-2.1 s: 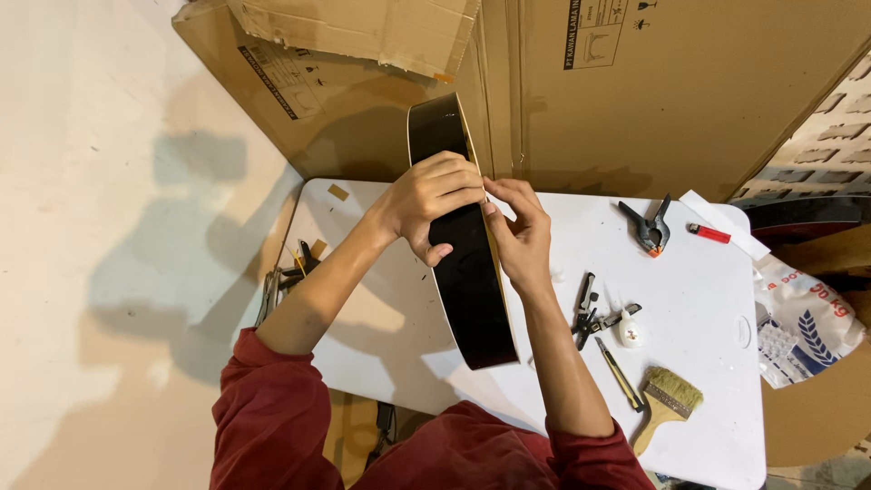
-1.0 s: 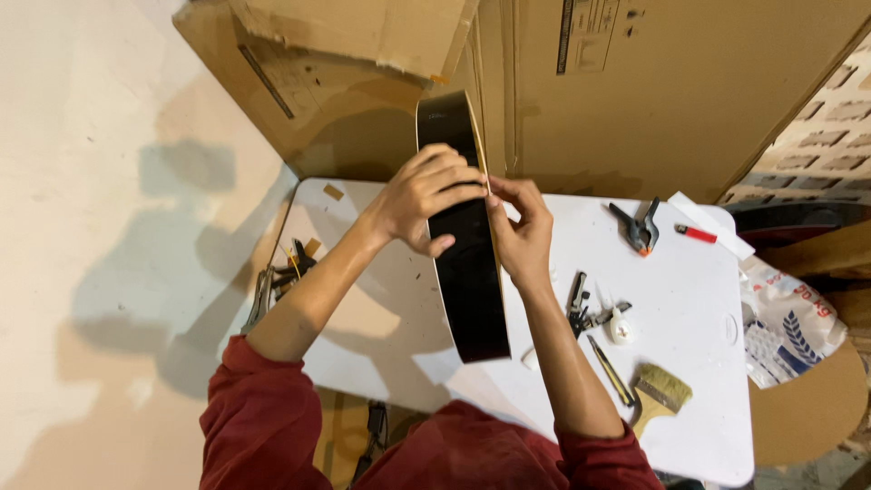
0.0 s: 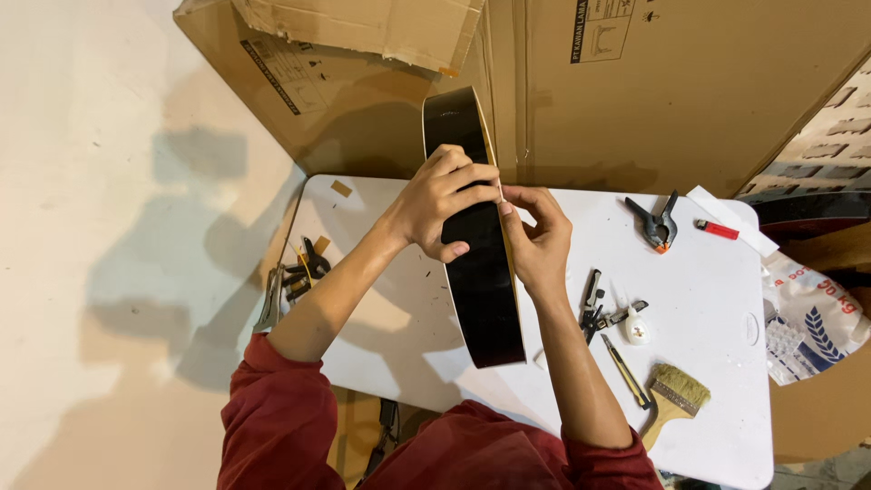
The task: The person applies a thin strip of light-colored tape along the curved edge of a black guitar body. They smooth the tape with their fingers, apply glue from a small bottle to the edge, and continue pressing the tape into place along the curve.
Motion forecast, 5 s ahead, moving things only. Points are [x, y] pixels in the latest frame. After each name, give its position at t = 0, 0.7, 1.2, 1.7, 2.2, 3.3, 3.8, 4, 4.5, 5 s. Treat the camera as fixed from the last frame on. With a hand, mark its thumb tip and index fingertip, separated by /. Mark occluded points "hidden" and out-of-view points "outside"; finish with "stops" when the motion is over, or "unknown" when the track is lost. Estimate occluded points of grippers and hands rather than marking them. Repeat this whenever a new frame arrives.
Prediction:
left hand: [472, 250]/[502, 203] [476, 249]/[506, 203] [476, 251]/[503, 203] [473, 255]/[502, 206] [466, 266]/[489, 213] [482, 276]/[491, 224] [478, 291]/[496, 238] [472, 299]/[488, 245] [478, 285]/[505, 228] [480, 262]/[506, 213]
right hand: [504, 202]/[503, 190] [512, 199]/[511, 188] [510, 200]/[509, 189] [503, 205]/[504, 193] [492, 214]/[494, 204] [496, 225]/[499, 215] [502, 235]/[503, 226] [496, 239]/[497, 229] [497, 241]/[500, 231] [503, 223]/[507, 216]

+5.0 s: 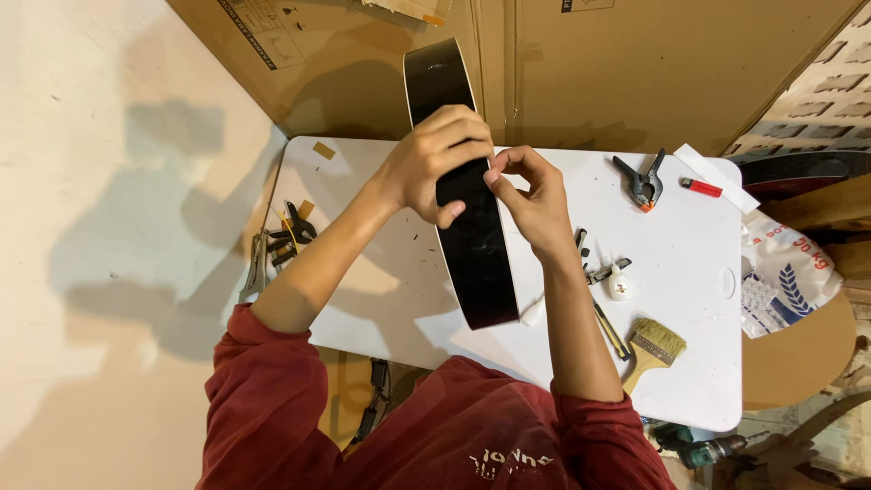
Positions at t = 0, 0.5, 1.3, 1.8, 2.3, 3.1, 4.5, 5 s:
black guitar body with light wooden faces: [464, 189] [460, 175] [468, 172] [462, 164] [455, 158] [458, 153] [454, 182] [452, 179]
left hand: [465, 209]/[492, 160] [465, 155]/[471, 108] [481, 198]/[502, 160] [476, 219]/[502, 174] [467, 216]/[489, 173] [428, 226]/[416, 146] [430, 157]/[438, 122] [427, 151]/[436, 119]
right hand: [489, 174]/[494, 166] [495, 183]/[488, 149] [505, 176]/[503, 160] [502, 194]/[504, 175] [492, 192]/[492, 177] [504, 203]/[497, 163] [490, 224]/[484, 133] [483, 230]/[481, 136]

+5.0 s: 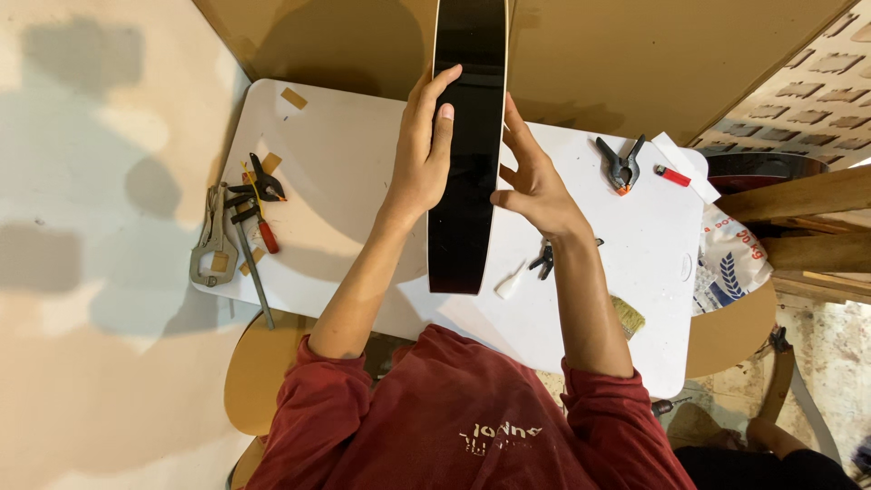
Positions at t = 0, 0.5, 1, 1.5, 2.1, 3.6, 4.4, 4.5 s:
black guitar body with light wooden faces: [467, 140] [467, 137] [468, 133] [467, 133] [471, 139] [472, 146] [481, 153] [483, 153]
yellow utility knife: hidden hidden hidden hidden hidden [587, 295] [570, 173] [567, 178]
left hand: [445, 105]/[456, 70] [461, 113]/[478, 85] [479, 130]/[496, 80] [492, 145]/[501, 78] [494, 161]/[507, 96] [494, 112]/[485, 74] [511, 136]/[511, 92] [503, 143]/[517, 101]
right hand: [493, 198]/[501, 96] [499, 143]/[501, 96] [506, 132]/[505, 97] [508, 88]/[514, 50] [513, 112]/[515, 74] [586, 305]/[578, 311] [578, 193]/[580, 177] [573, 195]/[570, 175]

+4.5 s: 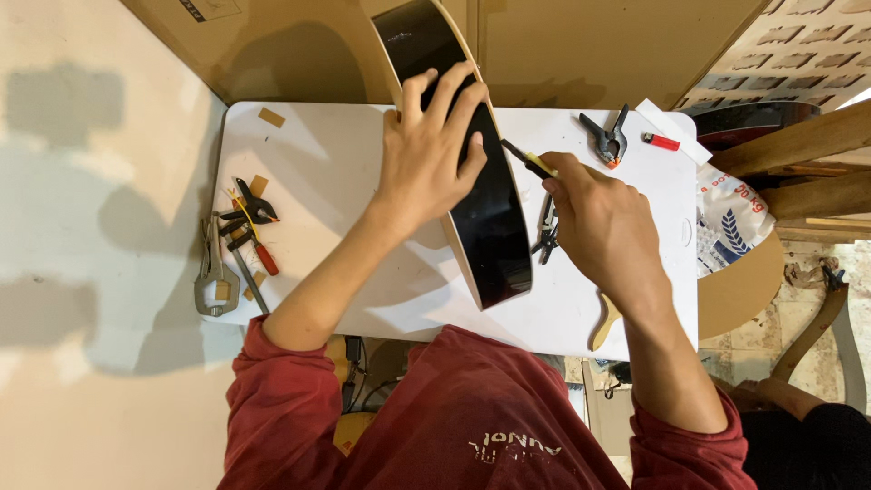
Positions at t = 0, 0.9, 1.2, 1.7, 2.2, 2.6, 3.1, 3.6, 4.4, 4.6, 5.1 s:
black guitar body with light wooden faces: [456, 152] [481, 163] [479, 158] [470, 157] [473, 154] [473, 151] [475, 145] [466, 149] [457, 161] [458, 169] [458, 160]
yellow utility knife: [542, 169] [589, 176] [594, 190] [575, 163] [571, 154] [572, 174] [568, 255] [577, 290] [589, 284] stops
left hand: [475, 140]/[483, 95] [523, 143]/[529, 98] [522, 129]/[525, 83] [505, 127]/[504, 82] [514, 132]/[512, 79] [506, 120]/[510, 77] [498, 97]/[508, 79] [481, 105]/[492, 83] [478, 124]/[472, 67] [481, 131]/[485, 83] [480, 133]/[476, 96]
right hand: [553, 183]/[547, 161] [600, 190]/[604, 163] [622, 201]/[621, 192] [593, 178]/[596, 162] [609, 167]/[605, 180] [618, 190]/[610, 201] [611, 255]/[601, 279] [585, 292]/[579, 287] [494, 154]/[485, 106] [492, 164]/[485, 112] [492, 146]/[489, 98]

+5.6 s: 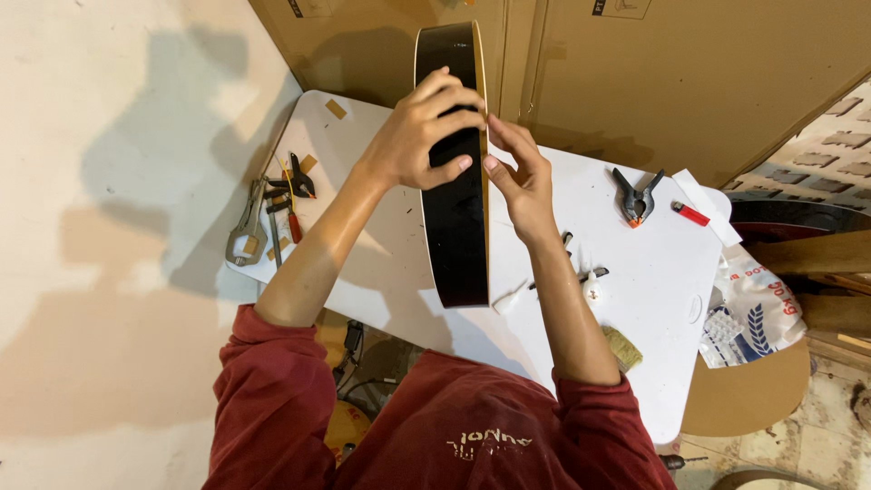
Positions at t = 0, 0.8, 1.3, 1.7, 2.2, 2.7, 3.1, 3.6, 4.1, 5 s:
black guitar body with light wooden faces: [453, 167] [460, 166] [459, 166] [455, 163] [447, 160] [434, 157] [435, 157] [443, 157] [452, 162] [458, 161]
left hand: [472, 159]/[483, 128] [473, 155]/[486, 110] [453, 161]/[483, 115] [445, 170]/[475, 116] [438, 167]/[456, 124] [415, 161]/[441, 123] [412, 166]/[446, 127] [413, 165]/[449, 135] [425, 166]/[451, 143] [456, 129]/[485, 87]
right hand: [484, 158]/[489, 120] [493, 81]/[488, 55] [488, 89]/[483, 73] [481, 89]/[477, 76] [470, 91]/[468, 77] [450, 95]/[448, 81] [450, 99]/[449, 87] [458, 99]/[455, 88] [465, 102]/[466, 90] [471, 104]/[479, 96]

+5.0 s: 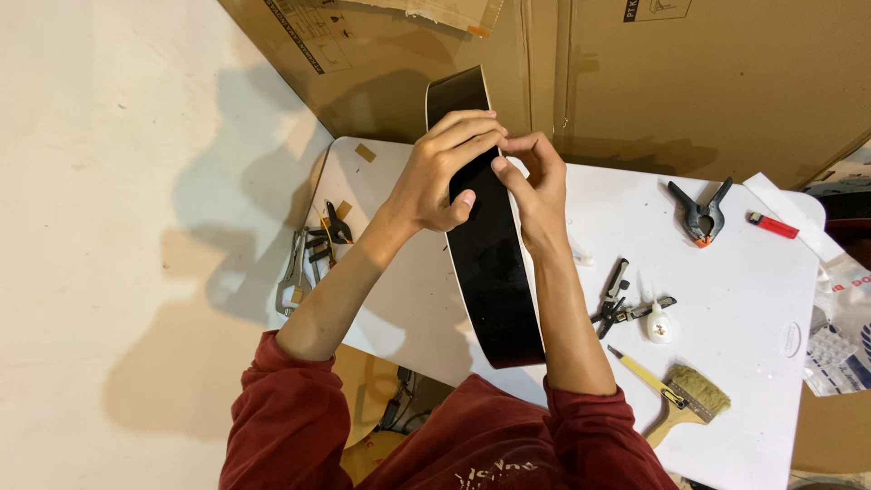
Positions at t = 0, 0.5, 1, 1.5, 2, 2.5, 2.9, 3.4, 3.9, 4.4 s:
black guitar body with light wooden faces: [486, 225] [490, 231] [491, 239] [465, 219] [454, 221] [439, 219] [442, 223] [460, 220] [470, 222] [475, 224]
left hand: [478, 199]/[507, 143] [488, 212]/[506, 157] [487, 240]/[507, 191] [447, 226]/[478, 184] [426, 238]/[466, 202] [411, 233]/[446, 203] [413, 242]/[450, 209] [443, 236]/[478, 205] [457, 242]/[476, 214] [464, 238]/[511, 197]
right hand: [494, 160]/[503, 147] [517, 155]/[517, 146] [511, 185]/[514, 167] [486, 190]/[490, 182] [475, 203]/[480, 194] [461, 204]/[467, 197] [463, 216]/[466, 204] [490, 212]/[491, 202] [496, 215]/[498, 204] [510, 218]/[512, 208]

